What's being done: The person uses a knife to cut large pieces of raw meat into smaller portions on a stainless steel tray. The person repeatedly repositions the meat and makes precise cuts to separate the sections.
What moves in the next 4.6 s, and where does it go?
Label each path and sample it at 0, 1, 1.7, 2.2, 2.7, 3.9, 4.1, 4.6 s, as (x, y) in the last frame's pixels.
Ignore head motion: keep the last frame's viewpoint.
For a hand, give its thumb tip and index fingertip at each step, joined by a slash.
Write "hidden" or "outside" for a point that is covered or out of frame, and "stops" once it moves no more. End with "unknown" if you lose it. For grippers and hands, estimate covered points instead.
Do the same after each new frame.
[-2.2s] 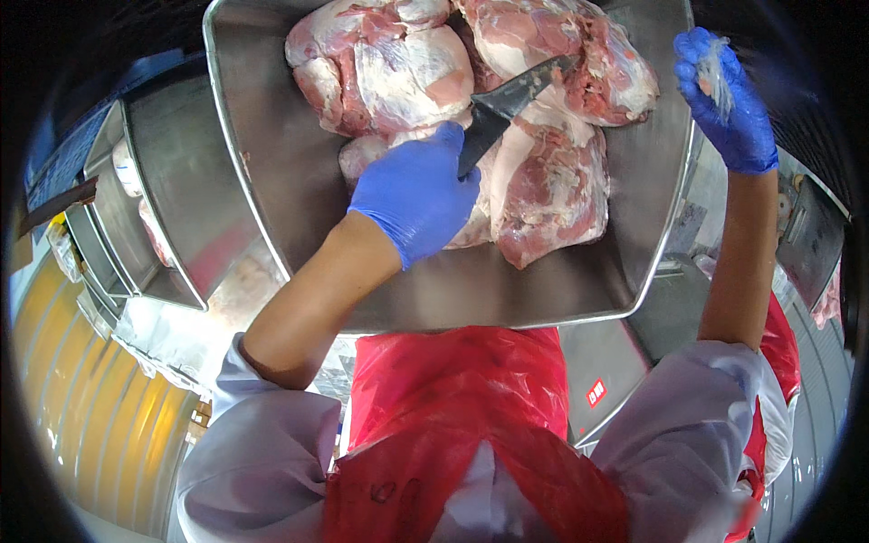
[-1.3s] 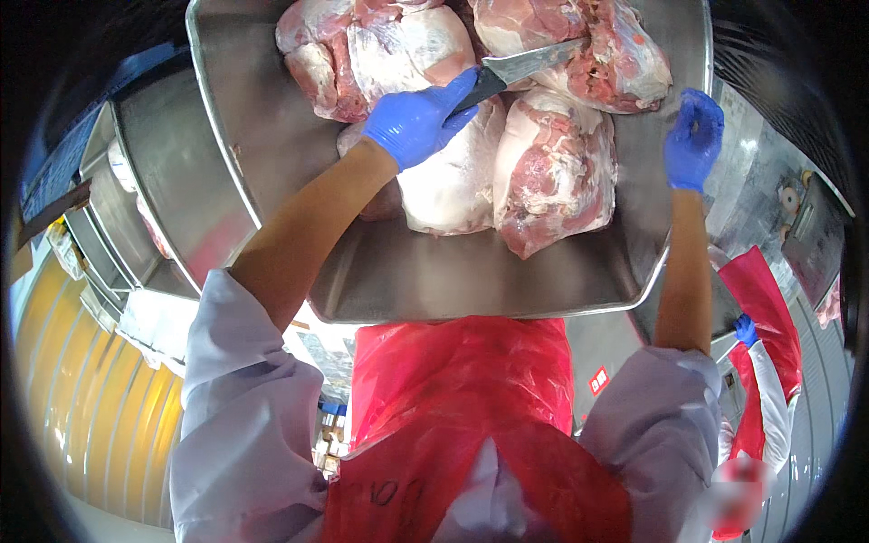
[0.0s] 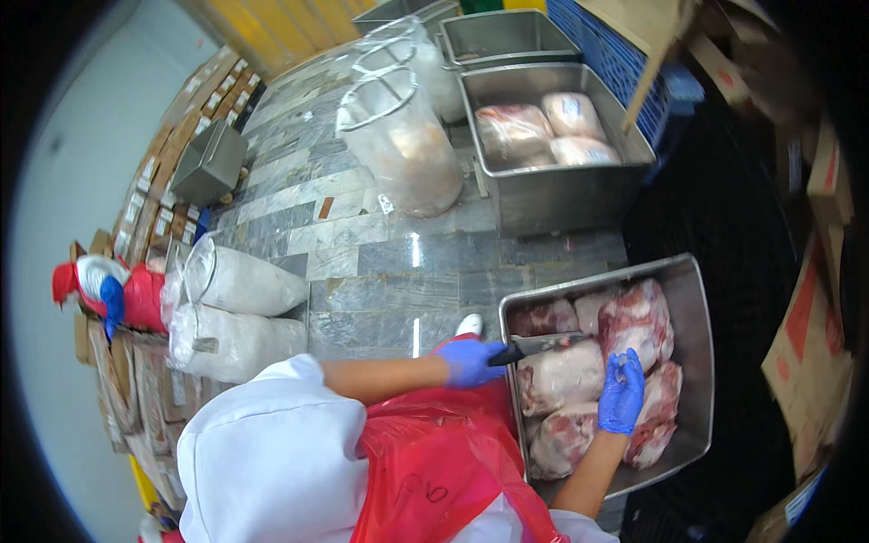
black-handled butcher knife: (530, 346) (355, 227) (610, 390) (631, 394) (646, 397) (637, 417) (645, 417) (685, 413)
large red cut of raw meat: (654, 411) (654, 411) (654, 411) (651, 430) (654, 425) (652, 423) (649, 426) (644, 427)
left hand: (503, 372)/(503, 348) (340, 255)/(337, 248) (581, 374)/(597, 358) (681, 411)/(685, 401) (632, 382)/(638, 368) (618, 417)/(615, 408) (629, 412)/(635, 403) (683, 411)/(691, 412)
right hand: (628, 363)/(628, 349) (434, 85)/(431, 82) (555, 507)/(557, 507) (641, 442)/(652, 449) (647, 455)/(655, 451) stops

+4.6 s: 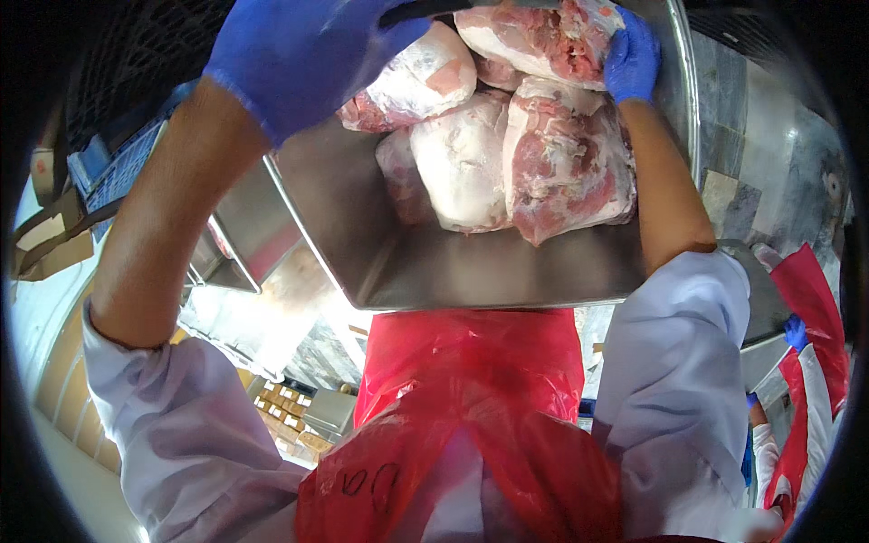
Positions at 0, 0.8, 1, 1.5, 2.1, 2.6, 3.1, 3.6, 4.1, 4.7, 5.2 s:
black-handled butcher knife: (448, 4) hidden hidden hidden (521, 79) (491, 91) (505, 6) hidden hidden hidden (507, 32)
large red cut of raw meat: (546, 41) (565, 39) (570, 36) (583, 56) (604, 45) (558, 41) (557, 37) (561, 40) (552, 50) (572, 42) (554, 44)
left hand: (433, 20)/outside outside outside (623, 46)/(626, 27) (500, 138)/(484, 154) (462, 146)/(451, 151) (427, 24)/outside outside (670, 17)/(668, 2) (573, 51)/(585, 33) (440, 53)/(459, 14)
right hand: (620, 30)/(623, 11) (624, 31)/(622, 8) (622, 30)/(628, 11) (616, 33)/(619, 10) (651, 65)/(658, 37) (592, 3)/(603, 6) (627, 28)/(620, 20) (629, 34)/(627, 32) (603, 20)/(600, 14) (592, 19)/(601, 17) (601, 25)/(610, 15)

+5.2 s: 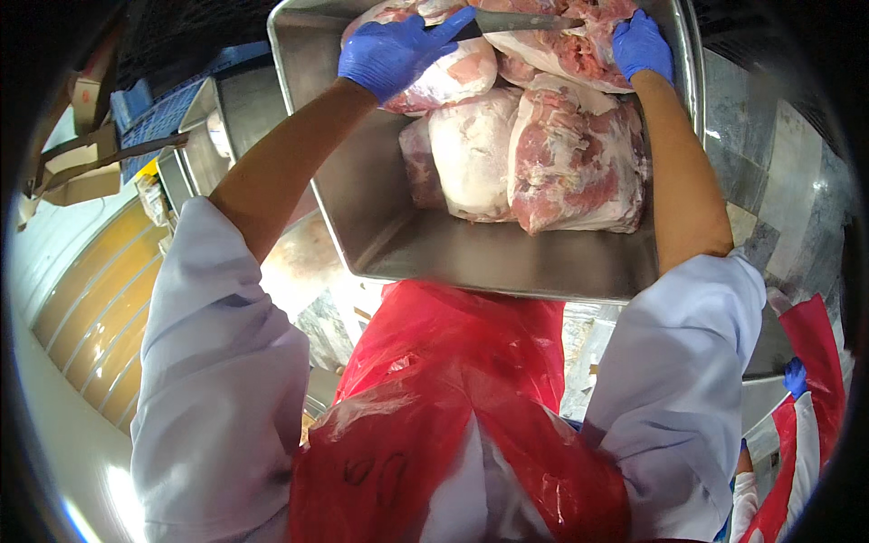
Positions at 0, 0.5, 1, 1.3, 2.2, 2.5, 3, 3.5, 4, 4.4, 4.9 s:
black-handled butcher knife: (509, 22) outside (509, 89) (524, 71) (558, 78) (540, 55) (474, 18) outside (422, 19) (456, 16) (420, 15)
small pink meat trimming: hidden hidden hidden hidden hidden hidden hidden hidden hidden (620, 5) (592, 13)
left hand: (447, 37)/(466, 5) outside (482, 138)/(472, 104) (499, 116)/(500, 112) (559, 138)/(545, 97) (523, 91)/(521, 59) outside outside (394, 36)/(405, 8) (412, 46)/(425, 12) (361, 54)/(370, 20)
right hand: (617, 30)/(627, 22) (622, 13)/(635, 5) (625, 18)/(637, 15) (625, 19)/(638, 15) (615, 28)/(624, 18) (622, 25)/(629, 11) (607, 21)/(623, 16) (584, 21)/(585, 5) (586, 1)/outside (626, 4)/(628, 1) (583, 9)/outside

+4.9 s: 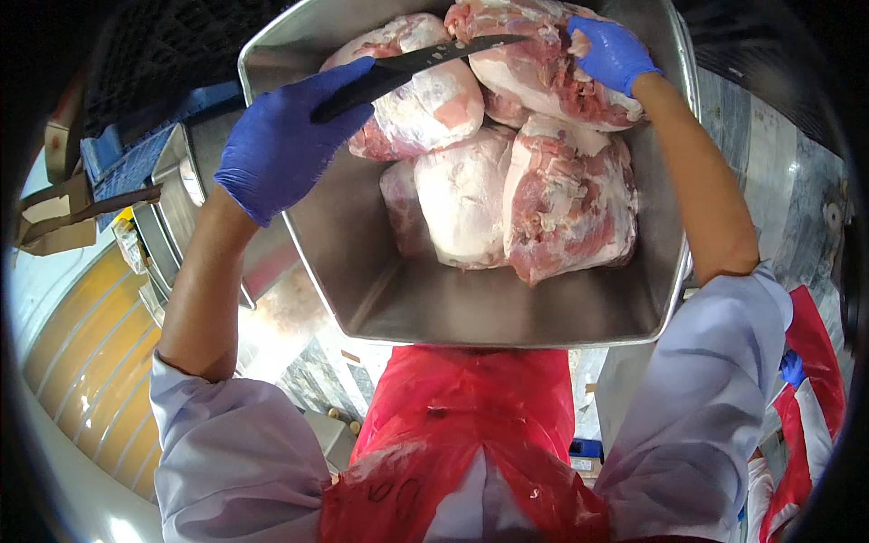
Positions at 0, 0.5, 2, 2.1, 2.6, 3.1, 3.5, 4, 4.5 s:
black-handled butcher knife: (418, 62) (428, 66) (554, 93) (569, 96) (597, 89) (606, 56) (581, 91) (575, 113) (532, 108)
large red cut of raw meat: (543, 61) (563, 73) (553, 65) stops
small pink meat trimming: (580, 43) (691, 72) (630, 145) stops
left hand: (352, 111)/(361, 68) (365, 109)/(373, 70) (519, 106)/(504, 136) (519, 119)/(510, 149) (570, 90)/(547, 121) (599, 54)/(578, 80) (588, 103)/(576, 110) (570, 175)/(553, 131) (502, 142)/(496, 119)
right hand: (576, 44)/(574, 23) (632, 57)/(639, 58) (664, 180)/(678, 187) (662, 182)/(676, 188) (659, 181)/(673, 190) (657, 178)/(668, 187) (654, 180)/(667, 186) (658, 178)/(672, 183) (665, 181)/(679, 188)

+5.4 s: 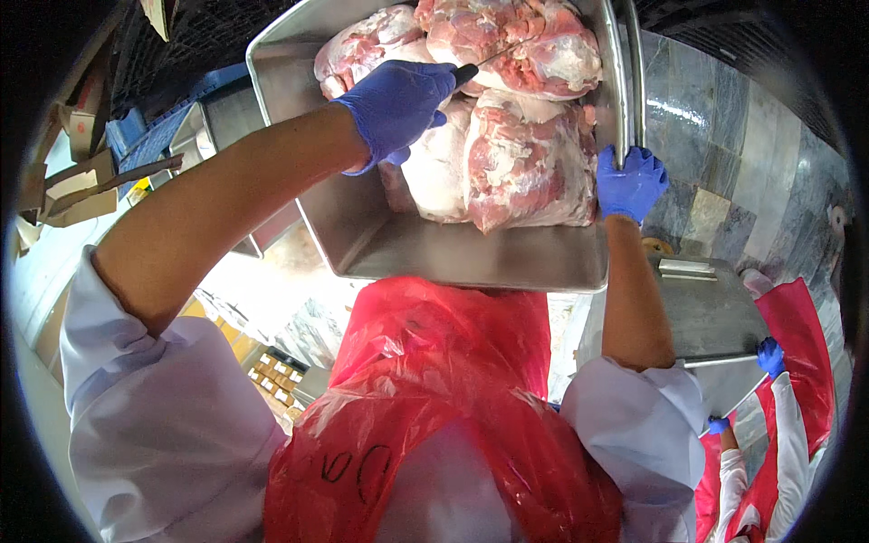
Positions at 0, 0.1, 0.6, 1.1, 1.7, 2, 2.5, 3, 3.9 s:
black-handled butcher knife: (482, 64) (483, 58) (489, 41) (527, 73) (445, 105) (368, 130) (386, 138) (406, 78) (443, 48)
left hand: (452, 84)/(461, 90) (456, 73)/(460, 92) (472, 39)/(451, 65) (525, 116)/(508, 77) (444, 164)/(444, 136) (368, 187)/(369, 160) (380, 190)/(381, 162) (377, 121)/(381, 86) (404, 71)/(423, 46)
right hand: (611, 147)/(628, 155) (609, 148)/(626, 155) (605, 146)/(620, 152) (607, 148)/(622, 157) (563, 100)/(598, 72) (518, 55)/(538, 23) (516, 47)/(528, 50) (531, 148)/(555, 141) (567, 122)/(583, 124)

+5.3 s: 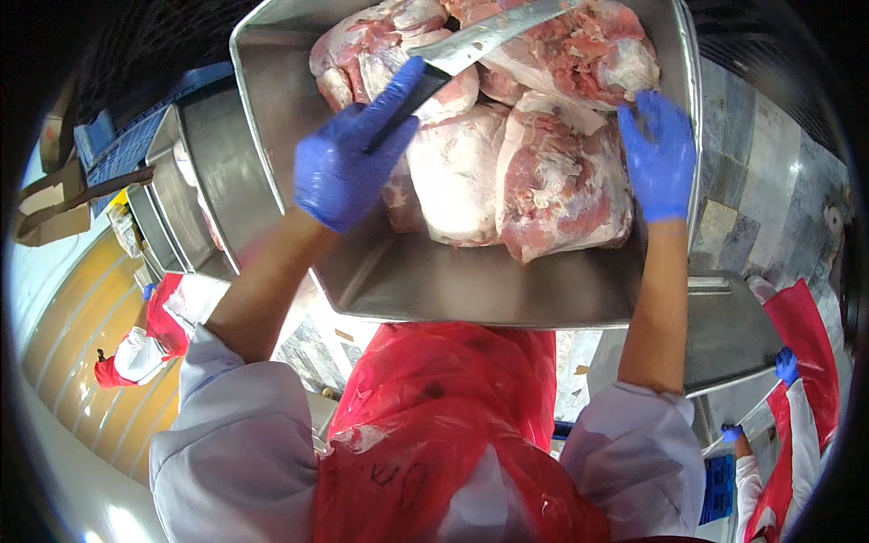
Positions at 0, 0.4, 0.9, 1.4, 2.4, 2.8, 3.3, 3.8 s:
black-handled butcher knife: (459, 54) (458, 82) (455, 8) (530, 32) (453, 15) (438, 28) (421, 45) (438, 37)
left hand: (403, 124)/(410, 72) (364, 156)/(387, 107) (379, 37)/outside (505, 62)/(530, 22) (442, 49)/(439, 27) (421, 69)/(418, 46) (413, 84)/(406, 61) (414, 81)/(418, 41)
right hand: (624, 107)/(640, 99) (599, 29)/(591, 14) (696, 189)/(694, 173) (698, 215)/(694, 212) (718, 155)/(721, 159) (628, 9)/outside (612, 15)/(622, 18) (629, 6)/(637, 6)

